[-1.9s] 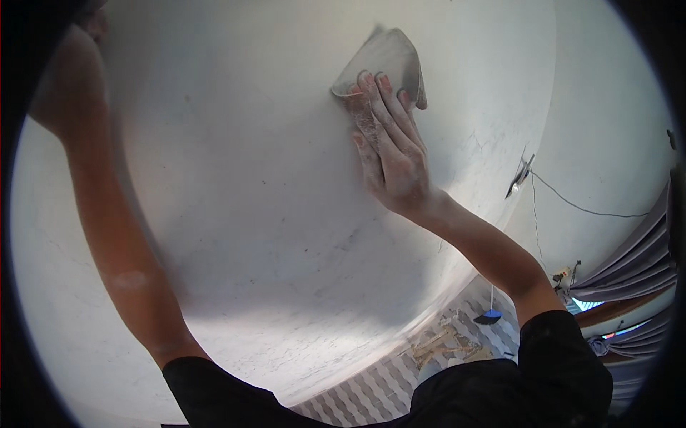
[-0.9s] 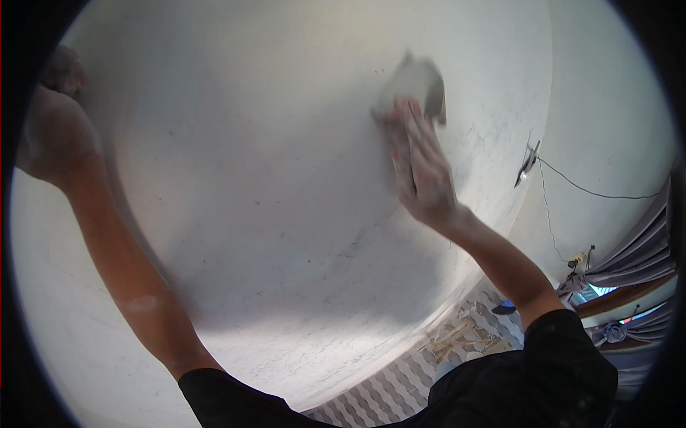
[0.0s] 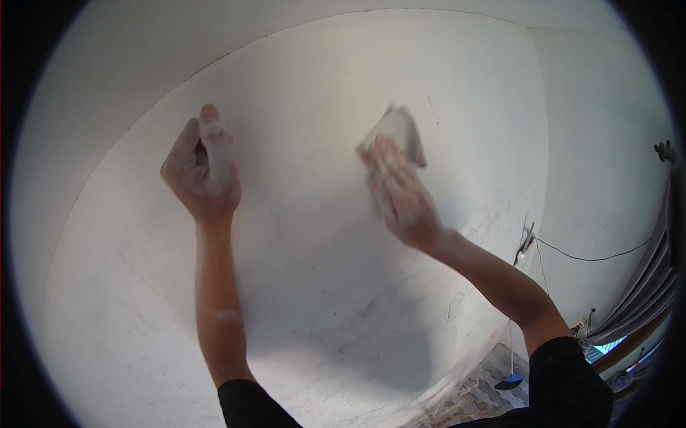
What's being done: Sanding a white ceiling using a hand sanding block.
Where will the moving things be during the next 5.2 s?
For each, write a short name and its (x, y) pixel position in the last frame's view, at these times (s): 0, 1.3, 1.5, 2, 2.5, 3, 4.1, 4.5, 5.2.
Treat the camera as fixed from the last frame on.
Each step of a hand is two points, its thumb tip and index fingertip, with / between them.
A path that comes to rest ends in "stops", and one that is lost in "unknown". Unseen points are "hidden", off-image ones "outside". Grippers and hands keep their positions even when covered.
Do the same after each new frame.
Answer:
folded gray sandpaper: (392, 141) (314, 94) (339, 162) (309, 173) (262, 168) (245, 168) (281, 147) (277, 135) (275, 192)
left hand: (211, 105)/(223, 148) (227, 312)/(210, 292) stops
right hand: (379, 170)/(379, 136) (308, 147)/(298, 109) (329, 199)/(319, 165) (301, 211)/(286, 179) (259, 213)/(241, 185) (259, 221)/(231, 198) (293, 196)/(271, 173) (283, 181)/(258, 157) (386, 217)/(369, 206)

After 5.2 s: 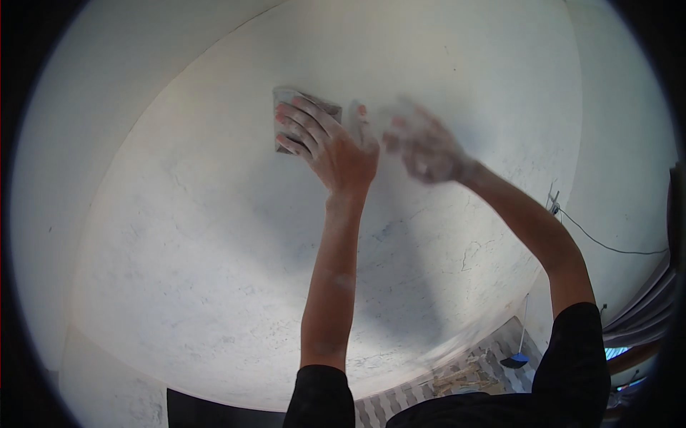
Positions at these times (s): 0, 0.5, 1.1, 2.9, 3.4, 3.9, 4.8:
folded gray sandpaper: (304, 121) (269, 108) (286, 113) (278, 178) (281, 215) (294, 262) (290, 273)
left hand: (359, 110)/(298, 98) (301, 114)/(276, 82) (312, 133)/(303, 94) (318, 185)/(296, 155) (304, 206)/(274, 182) (313, 252)/(284, 239) (309, 262)/(282, 253)
right hand: (404, 150)/(388, 138) (409, 49)/(423, 18) (417, 57)/(424, 29) unknown

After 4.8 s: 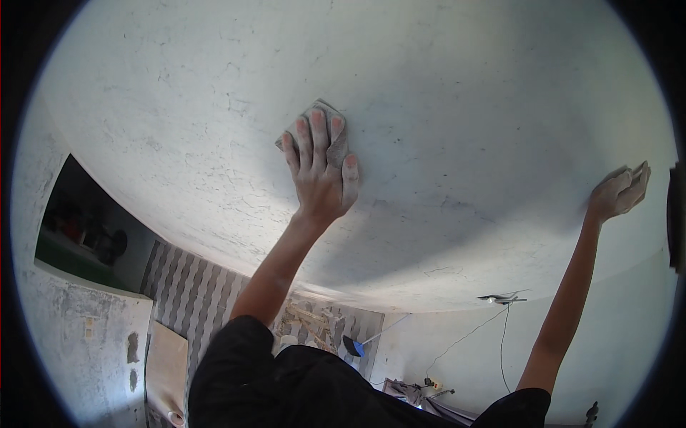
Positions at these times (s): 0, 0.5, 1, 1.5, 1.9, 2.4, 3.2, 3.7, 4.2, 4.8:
folded gray sandpaper: (314, 133) (341, 93) (364, 25) (394, 34) (421, 39) (431, 81) (437, 92) (486, 24) (481, 62) (471, 117)
left hand: (351, 143)/(336, 101) (375, 120)/(367, 72) (412, 75)/(415, 16) (442, 76)/(451, 22) (460, 100)/(473, 48) (454, 135)/(468, 87) (443, 131)/(450, 79) (490, 79)/(491, 21) (484, 97)/(498, 48) (470, 140)/(498, 110)
right hand: (631, 173)/(644, 163) (627, 171)/(641, 160) (626, 171)/(640, 161) (624, 168)/(639, 159) (625, 170)/(639, 160) (626, 170)/(639, 160) (623, 167)/(642, 168) (610, 163)/(624, 159) stops

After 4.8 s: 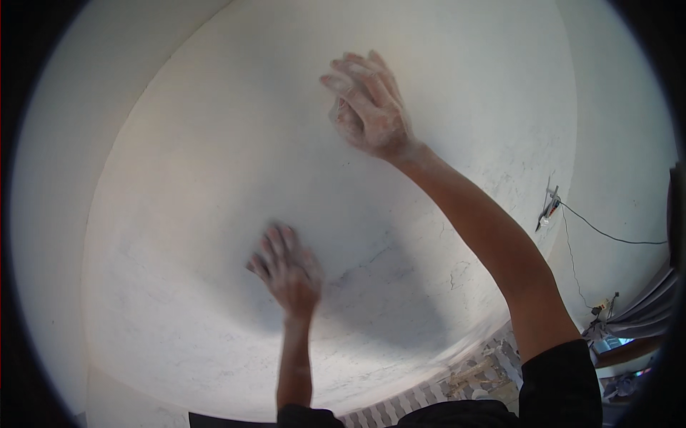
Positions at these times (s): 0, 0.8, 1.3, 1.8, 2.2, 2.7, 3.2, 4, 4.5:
folded gray sandpaper: (273, 250) (283, 227) (222, 184) (198, 168) (194, 171) (258, 164) (306, 179) (320, 217) (312, 189)
left hand: (297, 249)/(276, 226) (314, 227)/(300, 199) (268, 190)/(248, 158) (254, 172)/(233, 137) (241, 178)/(220, 141) (288, 174)/(281, 134) (321, 187)/(322, 150) (340, 218)/(335, 186) (349, 209)/(342, 173)
right hand: (345, 99)/(328, 78) (342, 85)/(365, 106) (334, 94)/(354, 111) (341, 97)/(348, 101) (367, 110)/(370, 96) (388, 149)/(382, 115) unknown

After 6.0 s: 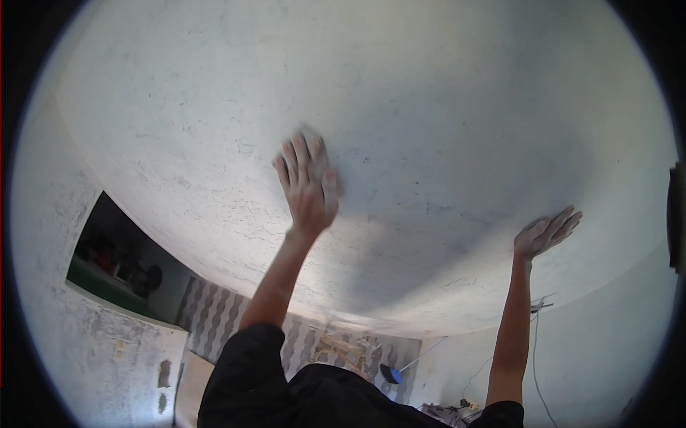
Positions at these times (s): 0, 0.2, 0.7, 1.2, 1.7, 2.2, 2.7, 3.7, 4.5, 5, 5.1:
folded gray sandpaper: (301, 154) (277, 104) (248, 50) (272, 57) (290, 56) outside outside outside outside outside outside
left hand: (325, 161)/(309, 127) (308, 131)/(294, 95) (296, 68)/(273, 33) (309, 58)/(283, 22) (325, 62)/(310, 22) (324, 8)/outside outside outside outside outside outside

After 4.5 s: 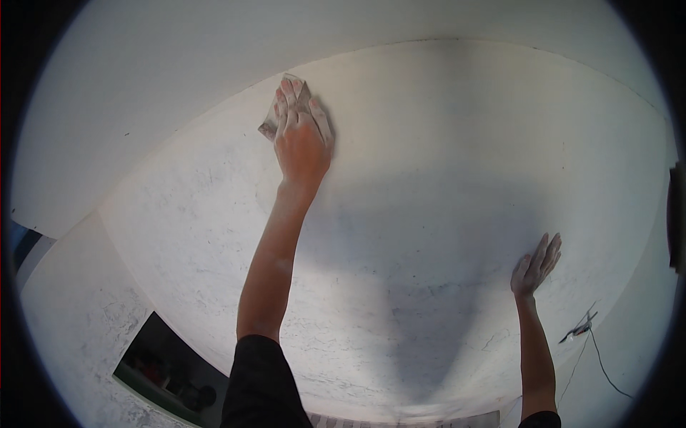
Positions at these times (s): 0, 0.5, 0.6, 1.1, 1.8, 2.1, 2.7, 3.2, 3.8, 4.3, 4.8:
folded gray sandpaper: (286, 109) (347, 133) (351, 136) (377, 100) (390, 165) (283, 157) (284, 185) (284, 150) (311, 120) (367, 137) (407, 159)
left hand: (318, 110)/(300, 88) (370, 134)/(359, 106) (377, 140)/(368, 111) (401, 118)/(400, 88) (410, 173)/(413, 145) (313, 159)/(301, 132) (303, 180)/(288, 157) (308, 146)/(292, 125) (346, 125)/(331, 101) (394, 150)/(385, 120) (434, 178)/(431, 144)

